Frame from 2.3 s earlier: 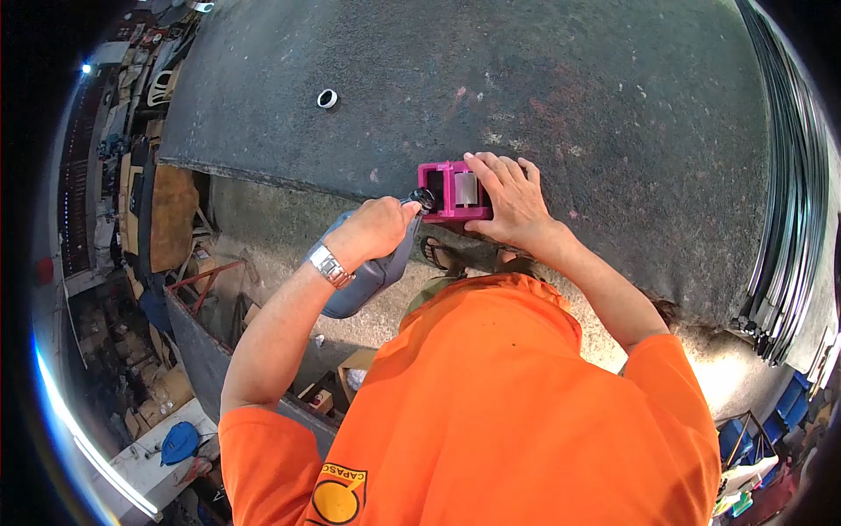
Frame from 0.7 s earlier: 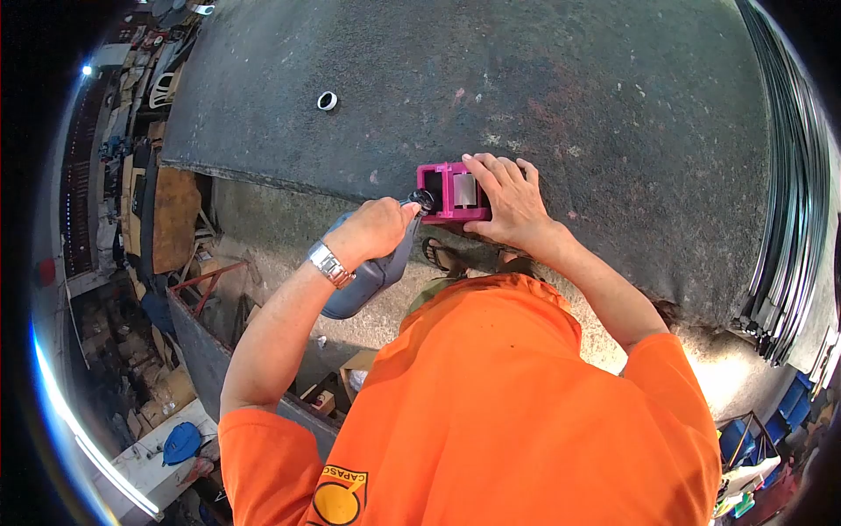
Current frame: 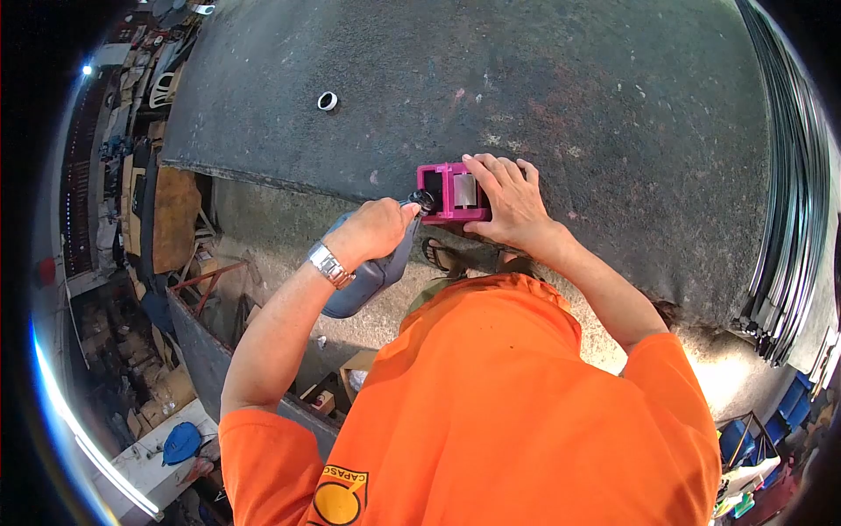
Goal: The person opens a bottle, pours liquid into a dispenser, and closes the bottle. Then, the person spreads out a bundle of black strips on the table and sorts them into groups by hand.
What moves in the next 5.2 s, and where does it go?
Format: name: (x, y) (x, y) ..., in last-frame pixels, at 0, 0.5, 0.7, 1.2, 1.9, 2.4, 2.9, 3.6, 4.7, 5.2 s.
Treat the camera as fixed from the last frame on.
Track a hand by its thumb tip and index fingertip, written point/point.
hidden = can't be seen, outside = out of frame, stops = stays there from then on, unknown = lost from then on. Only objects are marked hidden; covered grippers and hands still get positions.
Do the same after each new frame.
blue-gray plastic jug: (372, 260) (377, 262) (381, 262) (390, 264) (391, 257) (371, 251) (248, 247) (193, 149) (183, 140) (178, 141)
white bottle cap: (327, 101) (327, 101) (327, 101) (327, 101) (327, 101) (327, 101) (327, 101) (327, 103) (192, 111) (184, 113)
pink roller dispenser: (452, 193) (453, 193) (452, 193) (452, 194) (450, 187) (443, 184) (424, 173) stops
left hand: (412, 210)/(394, 223) (410, 211)/(392, 227) (408, 210)/(391, 231) (404, 208)/(391, 232) (387, 202)/(379, 237) (339, 219)/(346, 248) (222, 229)/(242, 253) (197, 132)/(196, 144) (196, 133)/(200, 137) (190, 134)/(194, 141)
right hand: (472, 227)/(469, 159) (472, 227)/(470, 159) (471, 226)/(469, 158) (470, 226)/(470, 159) (466, 221)/(464, 154) (457, 223)/(467, 155) (372, 246)/(361, 184) (316, 121)/(319, 79) (179, 127)/(171, 103) (171, 125)/(165, 113)

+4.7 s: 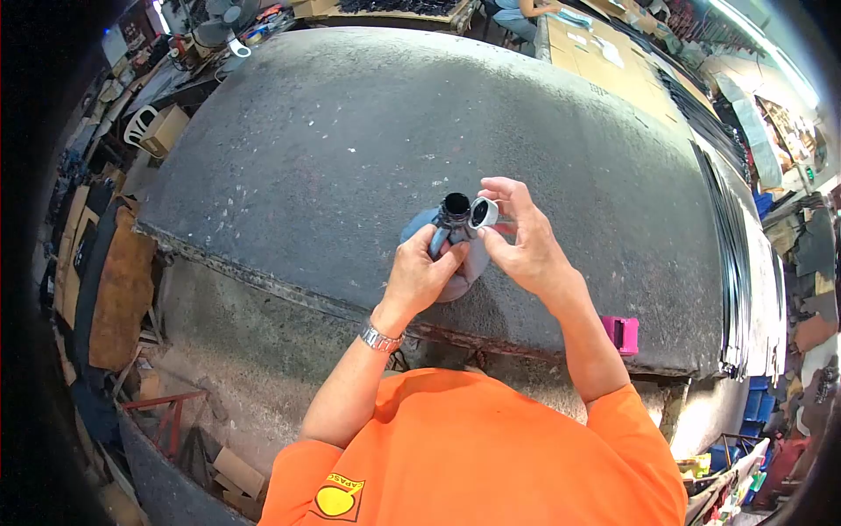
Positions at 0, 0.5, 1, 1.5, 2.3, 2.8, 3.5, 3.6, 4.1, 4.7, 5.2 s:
white bottle cap: (484, 213) (455, 204) (459, 205) (482, 195) (476, 199) (474, 205) (464, 205) stops
left hand: (463, 247)/(449, 253) (462, 245)/(441, 255) (462, 247)/(443, 255) (440, 241)/(419, 225) (440, 227)/(434, 225) (430, 219)/(426, 223) (410, 218)/(407, 216) (432, 230)/(426, 220) (443, 227)/(438, 217) (367, 216)/(366, 218) (228, 437)/(226, 440)
right hand: (485, 229)/(489, 182) (465, 215)/(449, 183) (467, 215)/(444, 190) (489, 209)/(469, 181) (480, 213)/(466, 185) (479, 219)/(464, 191) (471, 219)/(453, 190) (469, 218)/(451, 190) stops

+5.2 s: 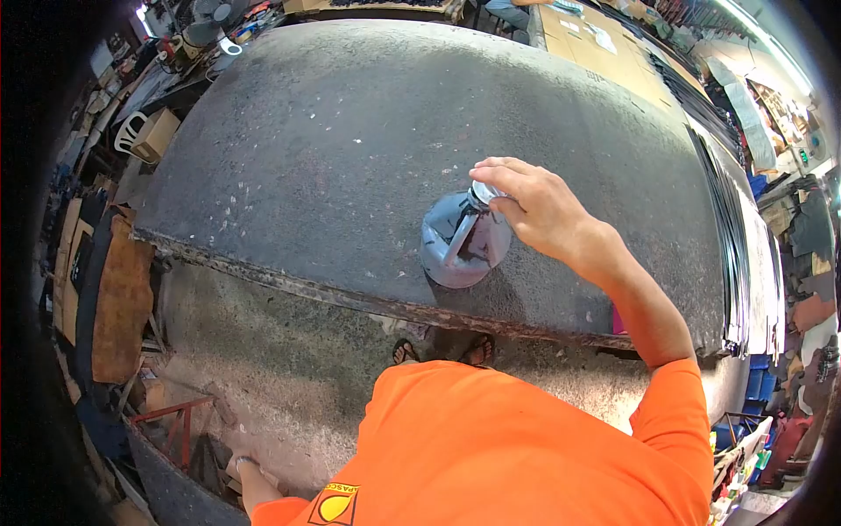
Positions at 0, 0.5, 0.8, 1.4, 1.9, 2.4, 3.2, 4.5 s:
blue-gray plastic jug: (465, 239) (465, 239) (465, 239) (467, 234) (468, 236) (469, 232) (468, 242) (465, 264)
left hand: (244, 442)/(242, 446) (255, 353)/(226, 335) (384, 253)/(368, 225) (470, 240)/(460, 225) (472, 240)/(461, 225) (470, 239)/(459, 223) (470, 239)/(461, 231) (473, 236)/(469, 239)
right hand: (497, 199)/(477, 175) (493, 199)/(471, 177) (495, 201)/(471, 181) (490, 205)/(470, 186) (479, 199)/(489, 164) (470, 204)/(500, 177) (479, 211)/(483, 190) (465, 203)/(491, 189)

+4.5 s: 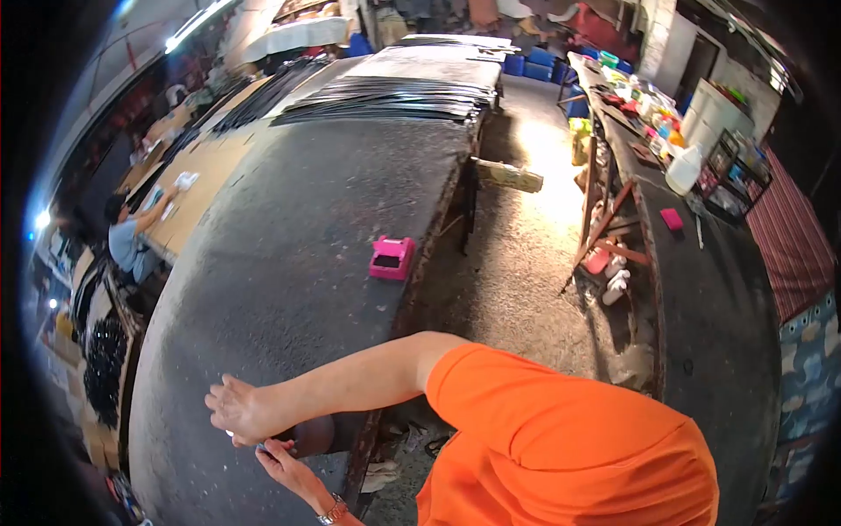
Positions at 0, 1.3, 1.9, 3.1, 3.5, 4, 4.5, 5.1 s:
blue-gray plastic jug: (301, 435) (688, 287) (724, 251) (712, 232) stops
left hand: (265, 440)/(272, 438) (704, 267)/(697, 276) (738, 236)/(735, 236) (635, 274)/(628, 284) (531, 284)/(508, 271) (413, 273)/(361, 261) (413, 267)/(362, 253) (405, 260)/(362, 242)
right hand: (240, 443)/(232, 420) (718, 370)/(723, 367) (685, 450)/(696, 454) (638, 283)/(638, 272) (578, 280)/(573, 269) (424, 258)/(410, 240) (423, 250)/(406, 243) (407, 234)/(407, 229)

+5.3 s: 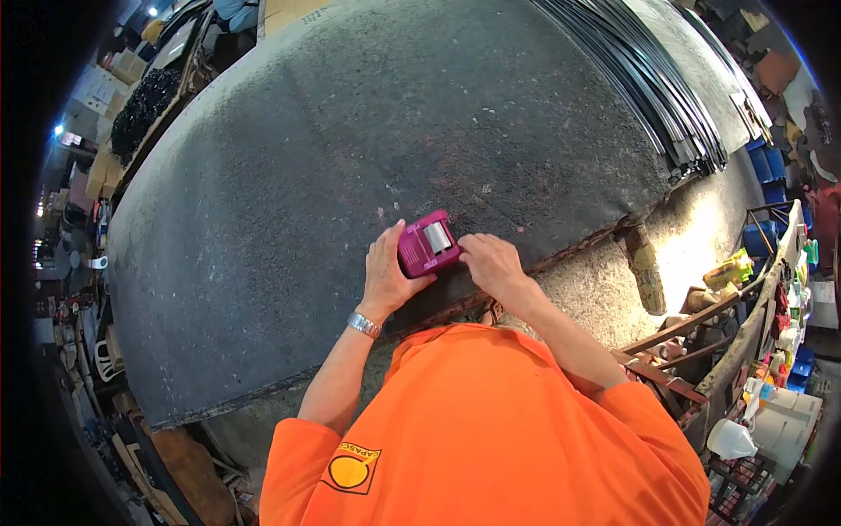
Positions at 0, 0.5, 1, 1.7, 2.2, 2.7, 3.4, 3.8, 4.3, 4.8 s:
pink roller dispenser: (428, 243) (436, 185) stops
left hand: (431, 280)/(401, 222) (434, 217)/(413, 160) (433, 220)/(407, 155) (518, 278)/(525, 241) (592, 246)/(585, 213) (592, 243)/(586, 214) unknown
right hand: (464, 255)/(466, 250) (467, 195)/(470, 189) (468, 198)/(470, 190) (531, 305)/(540, 287) (636, 385)/(641, 377) (663, 358)/(662, 353) unknown

